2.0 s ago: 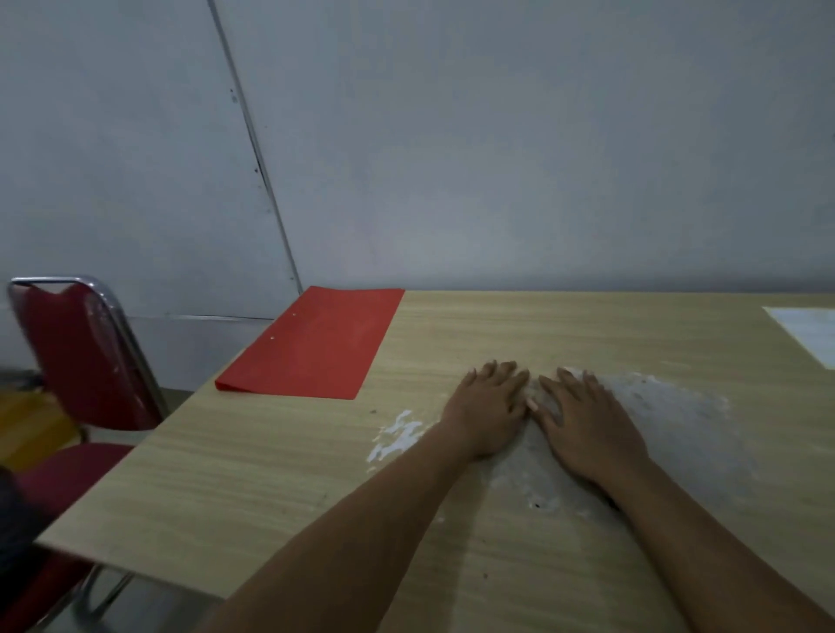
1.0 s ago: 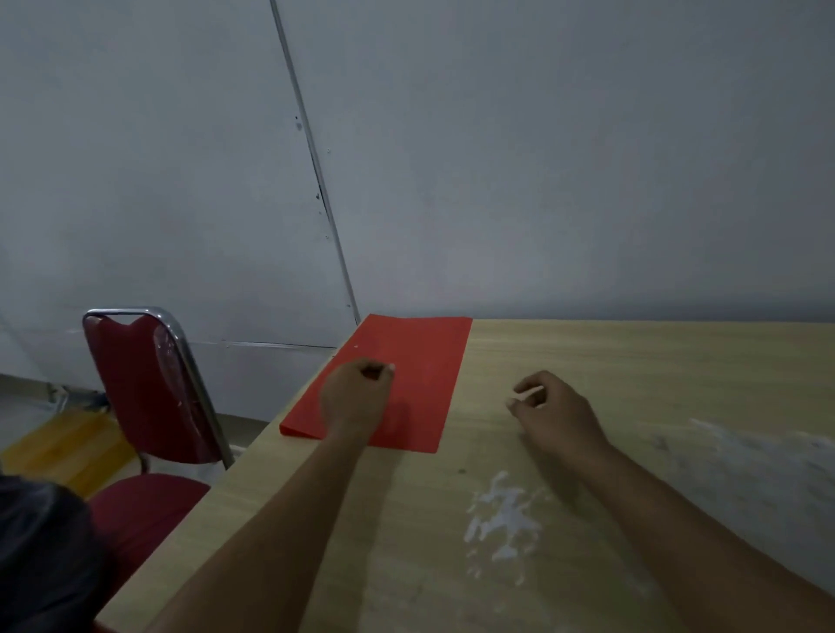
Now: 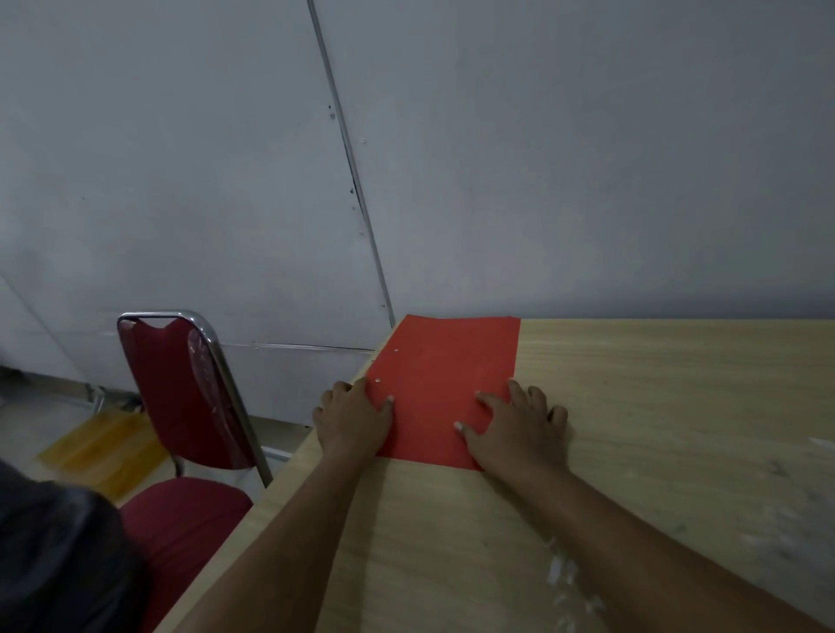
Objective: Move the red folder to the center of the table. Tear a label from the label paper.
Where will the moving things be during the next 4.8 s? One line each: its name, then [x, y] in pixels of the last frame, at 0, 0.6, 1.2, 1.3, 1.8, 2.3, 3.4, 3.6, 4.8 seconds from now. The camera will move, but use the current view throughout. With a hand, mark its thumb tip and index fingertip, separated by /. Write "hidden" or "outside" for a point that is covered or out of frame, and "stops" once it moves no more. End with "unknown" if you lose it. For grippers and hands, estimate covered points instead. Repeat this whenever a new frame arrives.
red folder: [441, 389] [502, 407] [674, 469] [697, 479] [699, 479] [691, 472] [621, 474] stops
left hand: [389, 394]/[364, 380] [455, 414]/[425, 386] [645, 499]/[579, 450] [666, 510]/[595, 459] [688, 528]/[615, 470] [691, 528]/[630, 482] outside outside outside
right hand: [459, 420]/[482, 387] [535, 436]/[551, 402] [811, 551]/[782, 493] outside/[813, 508] outside outside outside outside outside

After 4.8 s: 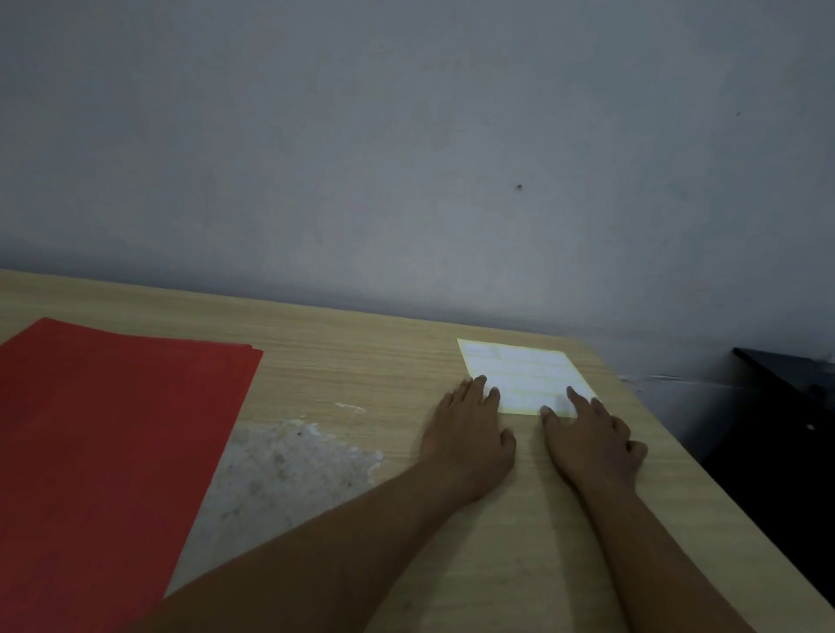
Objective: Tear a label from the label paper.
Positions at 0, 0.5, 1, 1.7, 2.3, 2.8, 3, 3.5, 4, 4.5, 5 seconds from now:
sheet of white labels: [526, 378] [506, 403] [416, 446] [369, 482] [373, 482] [370, 481] [368, 477] [386, 483] stops
left hand: [507, 427]/[493, 388] [465, 428]/[449, 425] [361, 467]/[340, 424] [292, 524]/[284, 458] [291, 524]/[281, 461] [287, 523]/[279, 463] [289, 526]/[279, 480] [304, 483]/[275, 416] [297, 496]/[281, 411] [296, 503]/[280, 413] [294, 503]/[281, 406]
right hand: [547, 410]/[570, 392] [522, 426]/[546, 438] [430, 478]/[460, 445] [381, 523]/[422, 478] [382, 526]/[423, 485] [383, 522]/[424, 486] [380, 499]/[407, 481] [327, 427]/[345, 416] [332, 422]/[341, 425] [347, 414]/[344, 430] [355, 405]/[351, 417]

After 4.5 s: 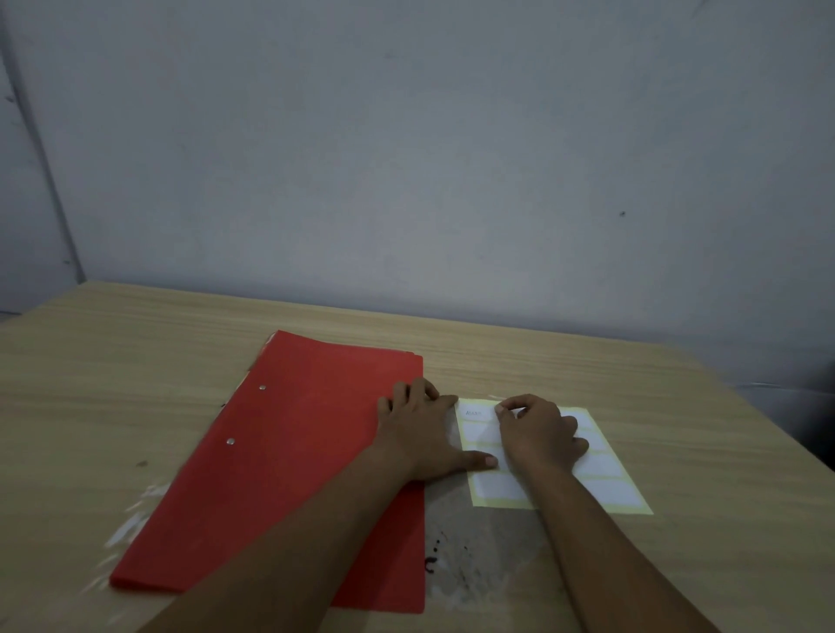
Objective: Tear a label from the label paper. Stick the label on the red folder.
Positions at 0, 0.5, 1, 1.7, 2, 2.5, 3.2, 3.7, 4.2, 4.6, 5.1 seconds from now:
small white label: [479, 412] [485, 406] [465, 375] [380, 365] [383, 364] [384, 370] stops
left hand: [497, 462]/[457, 402] [496, 462]/[458, 397] [476, 416]/[446, 351] [365, 362]/[359, 370] [368, 359]/[364, 363] [372, 365]/[368, 357] [371, 369]/[370, 362] [371, 369]/[369, 362] [368, 367]/[374, 361] [376, 366]/[383, 368] [366, 374]/[369, 372]
right hand: [505, 404]/[504, 416] [515, 397]/[513, 406] [495, 373]/[492, 373] [404, 361]/[403, 360] [404, 364]/[401, 362] [401, 370]/[404, 364] [401, 368]/[407, 367] [407, 370]/[406, 367] [412, 370]/[404, 368] [387, 376]/[385, 358] [387, 380]/[405, 368]

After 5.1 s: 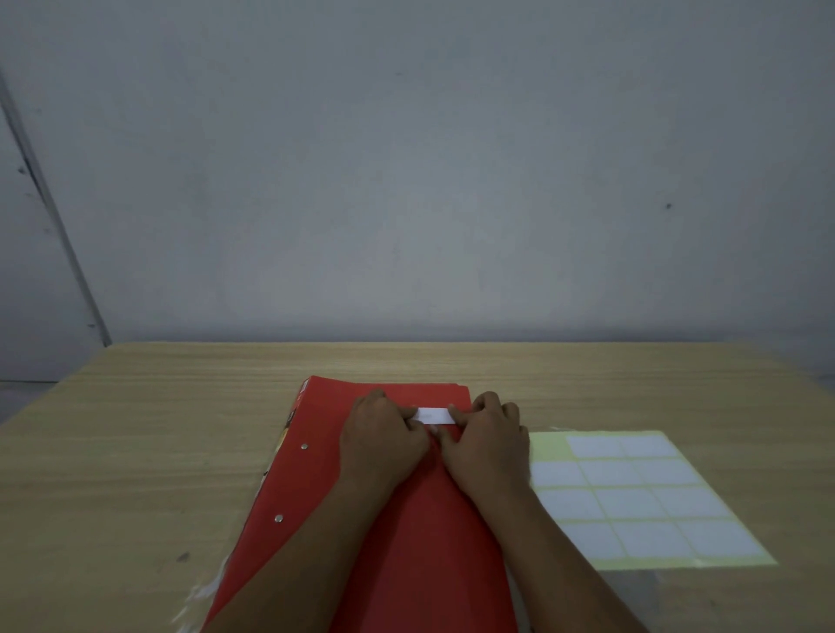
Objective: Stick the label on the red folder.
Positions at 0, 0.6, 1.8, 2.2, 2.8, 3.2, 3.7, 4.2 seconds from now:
left hand: [412, 418]/[413, 414] [431, 443]/[428, 418] [423, 435]/[411, 399] [423, 434]/[410, 399] [424, 437]/[417, 419] [421, 436]/[408, 420] [422, 435]/[409, 406] [421, 433]/[419, 397]
right hand: [436, 423]/[453, 405] [441, 435]/[438, 418] [443, 436]/[455, 404] [441, 437]/[441, 402] [440, 429]/[443, 420] [440, 430]/[446, 413] [443, 432]/[451, 410] [444, 432]/[442, 399]

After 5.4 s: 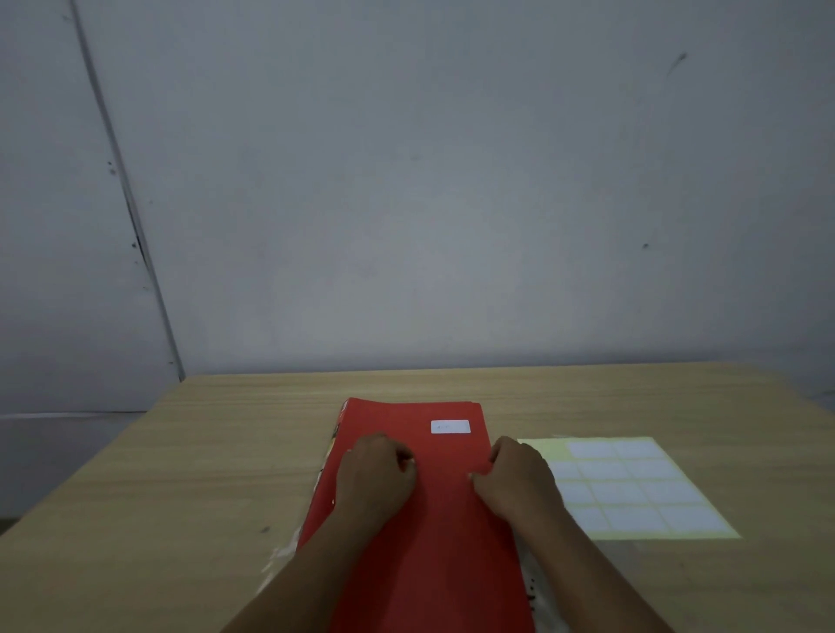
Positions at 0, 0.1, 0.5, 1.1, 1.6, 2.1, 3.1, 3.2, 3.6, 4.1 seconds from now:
red folder: [420, 506] [420, 506] [410, 504] [409, 508] [348, 500] [259, 485] [214, 471] stops
left hand: [407, 458]/[411, 454] [395, 459]/[397, 455] [369, 471]/[347, 456] [361, 471]/[332, 459] [296, 463]/[271, 459] [207, 453]/[186, 450] [166, 441]/[148, 438] stops
right hand: [467, 474]/[492, 466] [464, 480]/[499, 471] [448, 499]/[497, 477] [445, 499]/[491, 480] [381, 482]/[416, 450] [293, 466]/[328, 440] [238, 455]/[285, 429] stops

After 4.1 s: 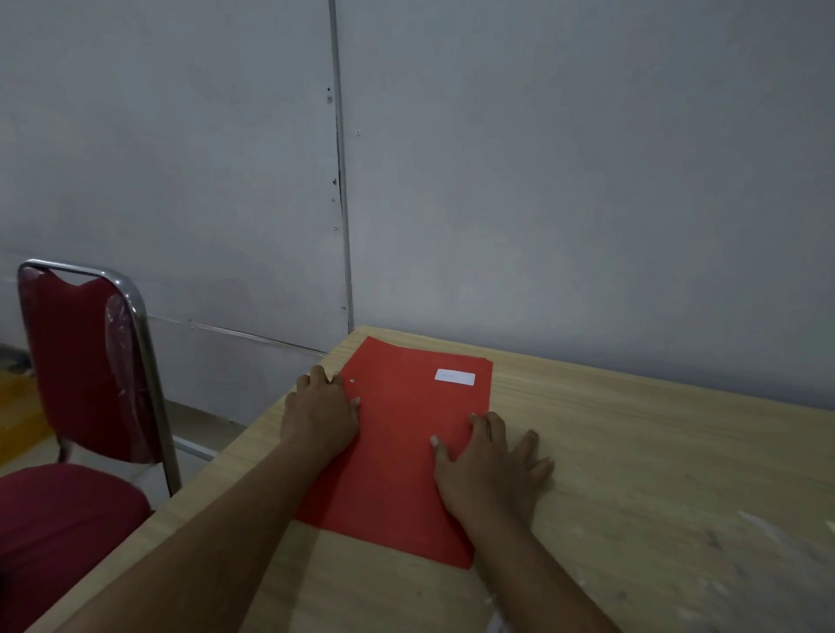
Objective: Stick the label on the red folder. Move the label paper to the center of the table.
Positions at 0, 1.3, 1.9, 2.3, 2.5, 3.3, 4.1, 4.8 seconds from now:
red folder: [401, 439] [412, 424] [412, 424] [412, 424] [412, 424] hidden hidden hidden
left hand: [357, 394]/[337, 380] outside outside outside outside outside outside outside
right hand: [437, 434]/[479, 412] outside outside outside outside outside outside outside

